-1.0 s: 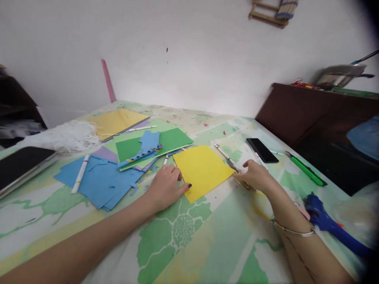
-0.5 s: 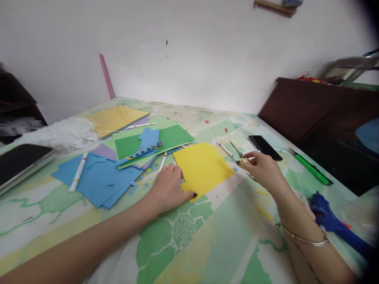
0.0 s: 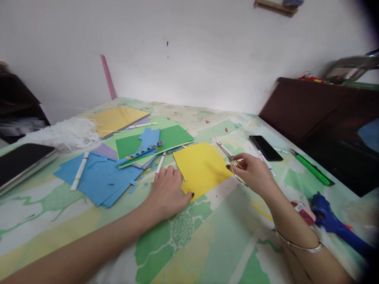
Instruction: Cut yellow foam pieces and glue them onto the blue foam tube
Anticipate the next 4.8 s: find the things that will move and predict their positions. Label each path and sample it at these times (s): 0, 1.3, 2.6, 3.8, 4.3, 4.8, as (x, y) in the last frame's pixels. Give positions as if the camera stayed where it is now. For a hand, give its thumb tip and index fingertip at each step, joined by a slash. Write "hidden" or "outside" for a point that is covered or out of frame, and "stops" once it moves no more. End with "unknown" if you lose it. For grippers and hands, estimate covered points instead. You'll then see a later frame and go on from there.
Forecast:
gold-handled scissors: (235, 164) (207, 195) (203, 197) (199, 195) (206, 194) (206, 194)
bright yellow foam sheet: (201, 167) (190, 156) (189, 161) (190, 161) (191, 163) (192, 164)
left hand: (190, 191)/(182, 183) (173, 163)/(174, 154) (184, 176)/(182, 160) (179, 170)/(178, 157) (176, 176)/(182, 162) (179, 181)/(185, 165)
right hand: (231, 166)/(232, 163) (200, 207)/(204, 207) (189, 199)/(197, 206) (190, 196)/(201, 212) (195, 203)/(210, 209) (196, 198)/(205, 209)

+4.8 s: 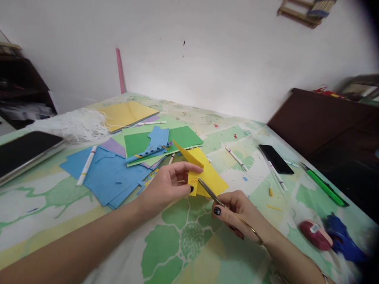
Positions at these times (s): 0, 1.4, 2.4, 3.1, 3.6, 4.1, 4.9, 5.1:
gold-handled scissors: (222, 206) (223, 206) (223, 206) (226, 208) (226, 208) (226, 208) (230, 195) (231, 195)
left hand: (195, 189)/(201, 172) (199, 197)/(207, 179) (199, 198)/(206, 180) (196, 202)/(209, 185) (195, 205)/(210, 191) (197, 206)/(210, 191) (194, 181)/(194, 153) (195, 184)/(195, 165)
right hand: (212, 210)/(219, 221) (210, 213)/(227, 217) (211, 213)/(228, 216) (216, 223)/(226, 221) (217, 222)/(224, 223) (216, 224)/(224, 222) (217, 198)/(215, 188) (220, 202)/(222, 205)

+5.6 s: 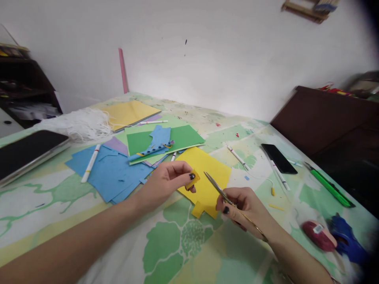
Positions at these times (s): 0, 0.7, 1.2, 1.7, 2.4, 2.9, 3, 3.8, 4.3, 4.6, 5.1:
gold-handled scissors: (228, 200) (221, 206) (220, 207) (220, 206) (220, 205) (221, 206) (221, 206) (221, 214) (218, 223) stops
small yellow foam piece: (193, 178) (193, 179) (193, 180) (193, 181) (192, 181) (192, 183) (192, 183) (181, 196) (177, 208) (176, 210) (174, 214)
left hand: (196, 174)/(194, 177) (197, 177)/(190, 179) (196, 178)/(190, 180) (196, 178)/(190, 180) (195, 179)/(189, 181) (197, 181)/(190, 182) (195, 181)/(190, 182) (188, 193)/(188, 193) (182, 208)/(179, 205) (180, 210)/(179, 208) (179, 213)/(178, 211)
right hand: (219, 210)/(220, 214) (209, 220)/(214, 221) (207, 222)/(214, 221) (206, 221)/(216, 222) (208, 222)/(216, 222) (208, 224)/(219, 220) (208, 224)/(218, 219) (212, 231)/(220, 231) (211, 248)/(215, 240) (210, 251)/(216, 243) (213, 258)/(217, 243)

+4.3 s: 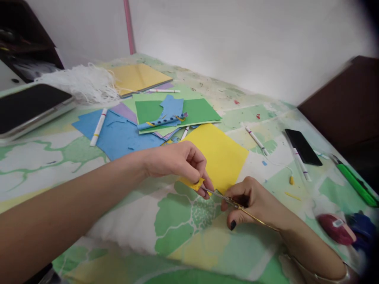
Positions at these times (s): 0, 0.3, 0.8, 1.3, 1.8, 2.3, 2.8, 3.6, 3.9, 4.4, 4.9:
gold-handled scissors: (233, 204) (233, 204) (233, 206) (232, 206) (231, 206) (232, 207) (239, 187) (229, 179) stops
small yellow foam piece: (193, 183) (192, 185) (190, 189) (190, 190) (189, 189) (189, 188) (202, 156) (216, 159) (216, 161) stops
left hand: (199, 184)/(197, 180) (196, 185)/(196, 183) (195, 189)/(194, 187) (194, 190)/(193, 188) (195, 189)/(195, 186) (196, 188)/(195, 186) (208, 153)/(205, 154) (229, 154)/(219, 153) (225, 153)/(218, 156) (224, 154)/(216, 158) (223, 154)/(215, 159)
right hand: (224, 225)/(227, 218) (223, 228)/(228, 220) (225, 234)/(229, 221) (225, 238)/(228, 222) (223, 235)/(231, 224) (223, 236)/(233, 224) (228, 202)/(241, 203) (215, 181)/(223, 193) stops

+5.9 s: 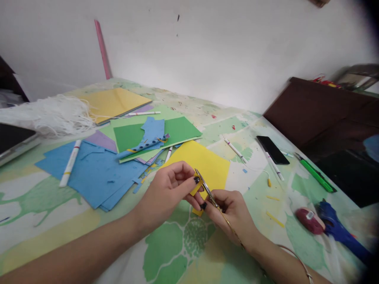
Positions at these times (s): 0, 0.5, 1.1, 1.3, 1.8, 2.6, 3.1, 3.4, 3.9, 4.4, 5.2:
small yellow foam piece: (196, 186) (194, 188) (194, 188) (194, 188) (194, 186) (194, 177) (195, 179) (195, 179) (196, 179) (195, 178) (191, 177)
right hand: (205, 208)/(214, 217) (205, 206)/(218, 216) (205, 205)/(218, 217) (205, 206)/(218, 217) (205, 206)/(221, 216) stops

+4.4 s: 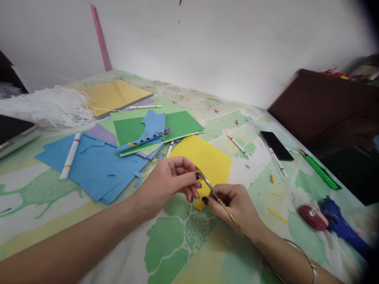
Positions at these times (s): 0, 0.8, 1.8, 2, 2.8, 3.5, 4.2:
small yellow foam piece: (197, 172) (193, 172) (190, 170) (190, 170) (190, 167) (192, 166) (191, 162)
left hand: (203, 177)/(198, 175) (203, 174)/(196, 173) (199, 173)/(194, 169) (200, 173)/(194, 168) (197, 171)/(192, 163) (196, 170)/(189, 161) (194, 164)/(187, 158)

